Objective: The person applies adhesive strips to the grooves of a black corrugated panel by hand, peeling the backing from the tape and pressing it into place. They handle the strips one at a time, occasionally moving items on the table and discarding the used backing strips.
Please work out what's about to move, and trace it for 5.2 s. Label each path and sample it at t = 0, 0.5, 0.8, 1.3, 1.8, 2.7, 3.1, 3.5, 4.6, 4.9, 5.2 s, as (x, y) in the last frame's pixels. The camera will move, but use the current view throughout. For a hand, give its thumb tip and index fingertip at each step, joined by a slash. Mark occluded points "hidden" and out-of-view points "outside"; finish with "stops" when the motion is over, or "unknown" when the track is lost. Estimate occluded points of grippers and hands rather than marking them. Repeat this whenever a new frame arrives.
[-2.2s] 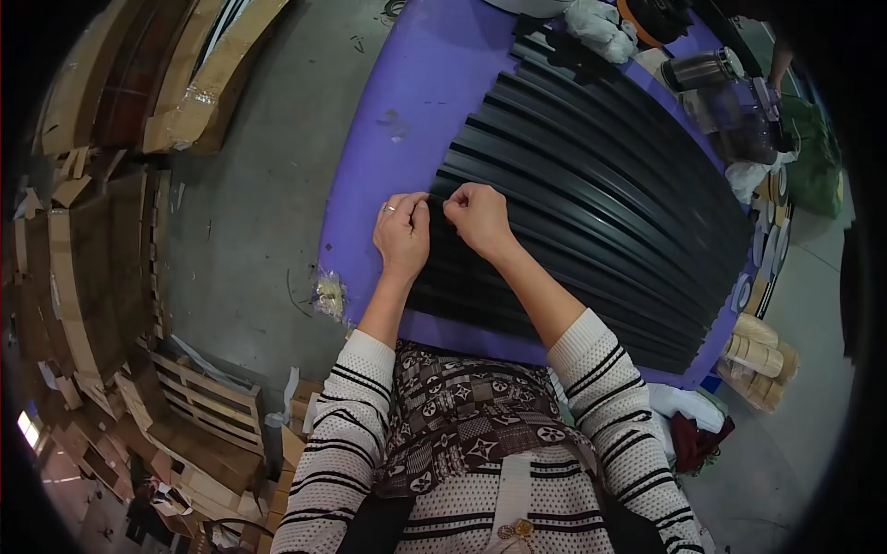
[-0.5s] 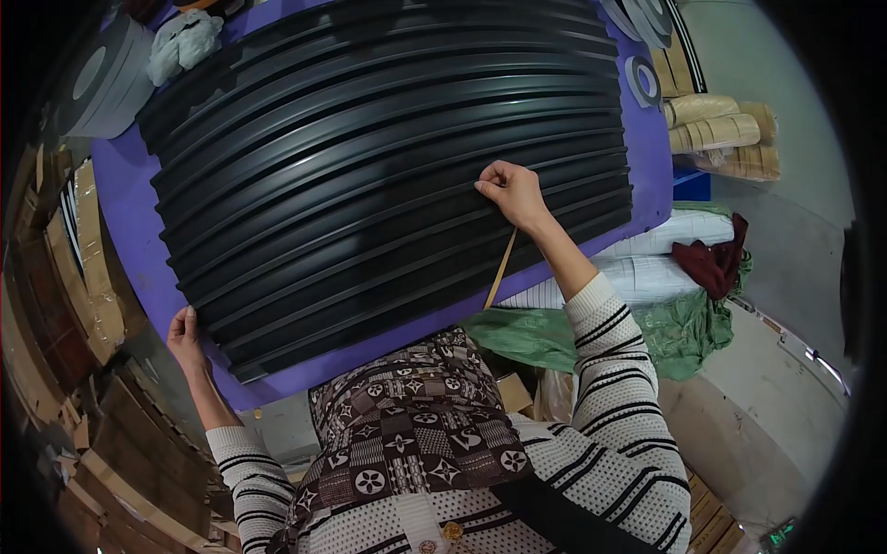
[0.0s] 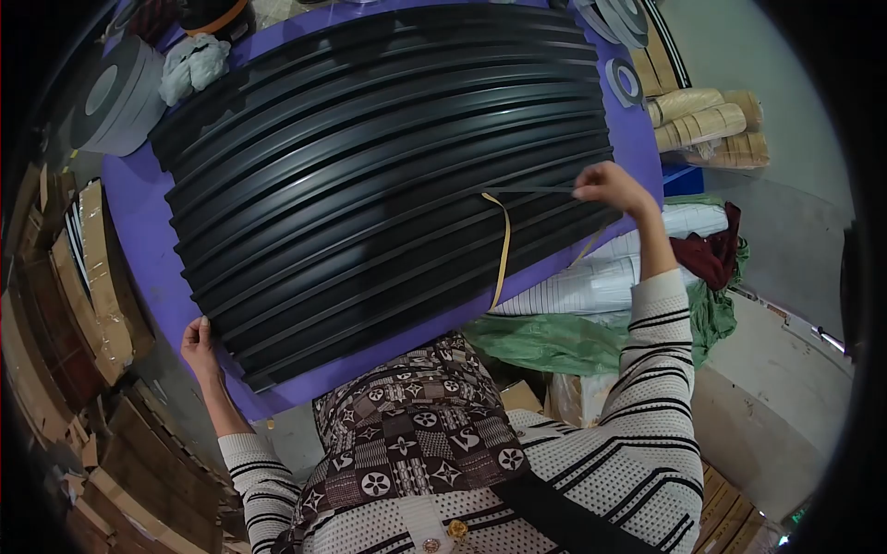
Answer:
black adhesive strip with tan backing: (488, 194) (469, 216) (482, 204) (637, 182) (626, 182) (622, 157) (615, 152) (618, 150) (668, 228) (641, 308) (518, 365)
left hand: (204, 318)/(205, 319) (449, 258)/(452, 250) (450, 256)/(457, 250) (644, 217)/(628, 180) (655, 214)/(654, 195) (426, 206)/(423, 201) (428, 205)/(422, 202) (462, 182)/(458, 177) (648, 255)/(636, 269) (623, 370)/(615, 370) (586, 504)/(584, 496)
right hand: (575, 196)/(580, 191) (460, 282)/(463, 259) (489, 202)/(494, 197) (745, 187)/(744, 186) (646, 189)/(640, 173) (617, 154)/(616, 152) (607, 150)/(608, 151) (610, 151)/(611, 151) (699, 217)/(703, 211) (553, 301)/(540, 302) (526, 296)/(505, 287)

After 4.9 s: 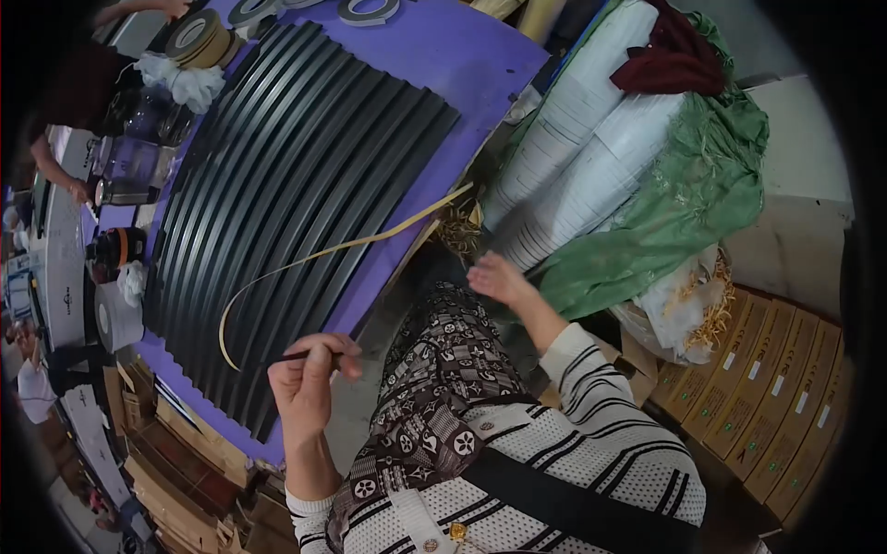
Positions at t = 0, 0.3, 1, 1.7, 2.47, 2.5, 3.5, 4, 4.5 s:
black adhesive strip with tan backing: (312, 256) (340, 366) (276, 494) (350, 400) (425, 238) (430, 228) (188, 379) (205, 394) (208, 394)
left hand: (318, 349)/(346, 347) (338, 529)/(358, 519) outside (370, 412)/(372, 402) (284, 401)/(282, 394) (284, 403)/(282, 396) (199, 389)/(200, 388) (204, 400)/(207, 398) (205, 400)/(207, 398)
right hand: (488, 250)/(479, 259) (441, 267)/(423, 270) (352, 452)/(335, 444) (328, 400)/(316, 392) (683, 4)/(684, 7) (686, 2)/(688, 5) (178, 375)/(177, 371) (203, 391)/(207, 388) (208, 388)/(212, 385)

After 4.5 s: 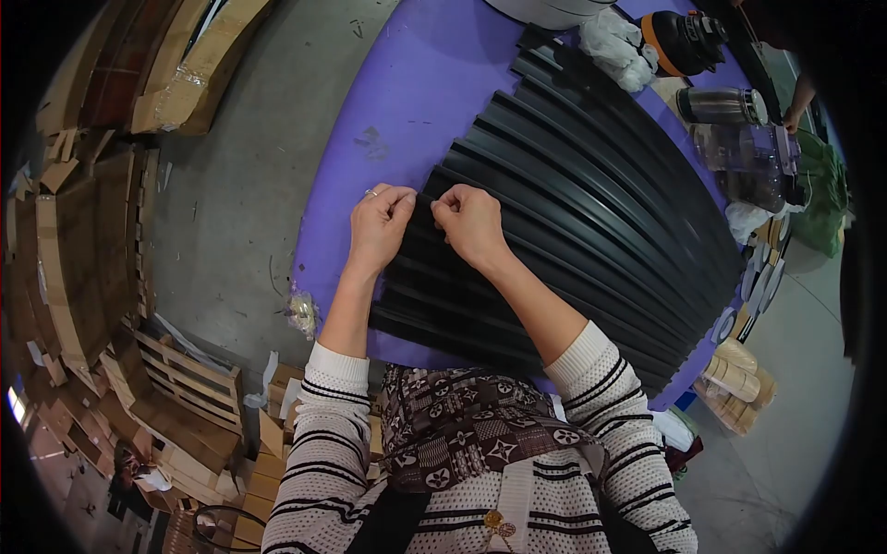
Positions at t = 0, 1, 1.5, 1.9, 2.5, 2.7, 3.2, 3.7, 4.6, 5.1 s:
black adhesive strip with tan backing: (424, 199) (564, 275) (648, 324) (645, 318) (594, 333) (592, 332) (580, 304) (588, 302) (644, 320) (662, 330)
left hand: (411, 197)/(410, 195) (413, 194)/(406, 194) (398, 189)/(391, 188) (396, 188)/(389, 187) (406, 189)/(398, 192) (411, 190)/(403, 193) (414, 194)/(408, 196) (416, 196)/(409, 198) unknown
right hand: (438, 203)/(444, 209) (640, 334)/(644, 323) (652, 324)/(651, 323) (650, 318)/(651, 318) (698, 383)/(700, 375) (644, 365)/(648, 356) (647, 365)/(648, 363) (665, 362)/(663, 361) (649, 318)/(650, 318) (666, 345)/(666, 344)

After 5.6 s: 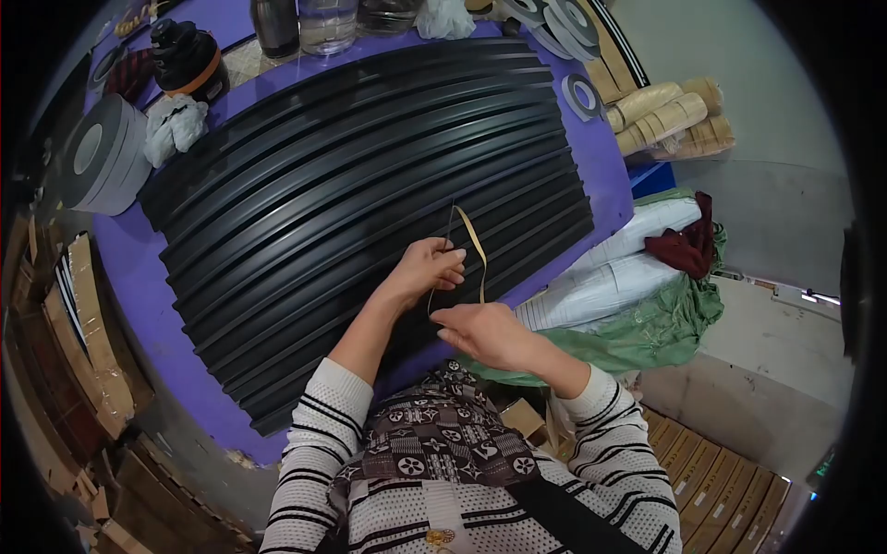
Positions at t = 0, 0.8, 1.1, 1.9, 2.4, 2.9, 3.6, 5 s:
black adhesive strip with tan backing: (455, 222) (581, 180) (603, 172) (576, 150) (573, 150) (570, 150) (662, 197) (620, 254)
left hand: (457, 249)/(460, 250) (593, 218)/(570, 188) (629, 204)/(614, 180) (433, 206)/(430, 202) (434, 205)/(429, 201) (566, 148)/(565, 148) (636, 212)/(632, 209) (437, 316)/(433, 314)
right hand: (447, 334)/(442, 320) (673, 168)/(669, 167) (697, 174)/(697, 169) (572, 150)/(573, 151) (568, 150)/(570, 150) (572, 151)/(571, 146) (687, 187)/(685, 183) (723, 219)/(721, 217)

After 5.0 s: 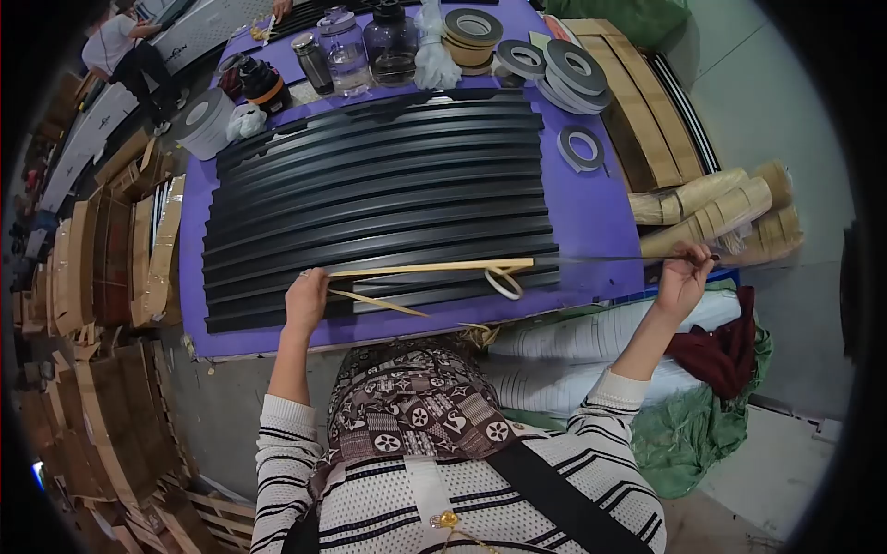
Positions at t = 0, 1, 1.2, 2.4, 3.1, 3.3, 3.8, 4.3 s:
black adhesive strip with tan backing: (499, 263) (235, 223) (219, 230) (253, 222) (282, 223) (285, 219) stops
left hand: (324, 279)/(322, 276) (197, 251)/(197, 250) (206, 246)/(207, 245) stops
right hand: (714, 262)/(710, 259) (278, 176)/(279, 175) (225, 218)/(226, 218) (310, 197)/(312, 197) (348, 204)/(352, 204) stops

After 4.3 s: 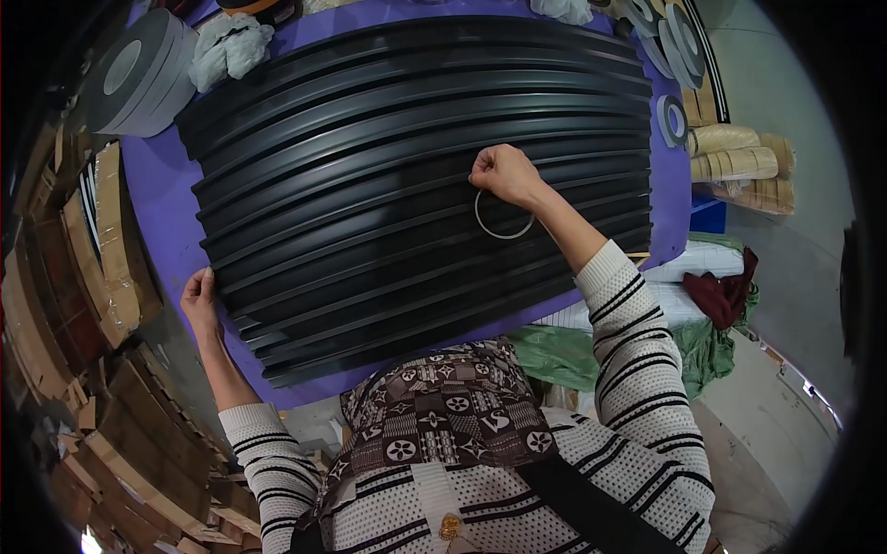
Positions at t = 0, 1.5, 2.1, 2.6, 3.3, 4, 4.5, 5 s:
black adhesive strip with tan backing: (360, 208) (540, 222) (633, 308) (582, 237) hidden hidden hidden hidden
black tape roll with tan backing: hidden outside outside outside outside outside (655, 115) (633, 233)
left hand: (209, 270)/(210, 269) (458, 173)/(451, 168) (455, 171)/(442, 165) (543, 219)/(549, 209) (641, 1)/outside outside (687, 149)/(681, 135) (641, 277)/(641, 265)
right hand: (476, 180)/(480, 179) (488, 165)/(474, 161) (694, 371)/(696, 369) (629, 285)/(637, 279) (642, 132)/(644, 123) (643, 130)/(646, 123) (678, 161)/(700, 133) (648, 251)/(643, 234)

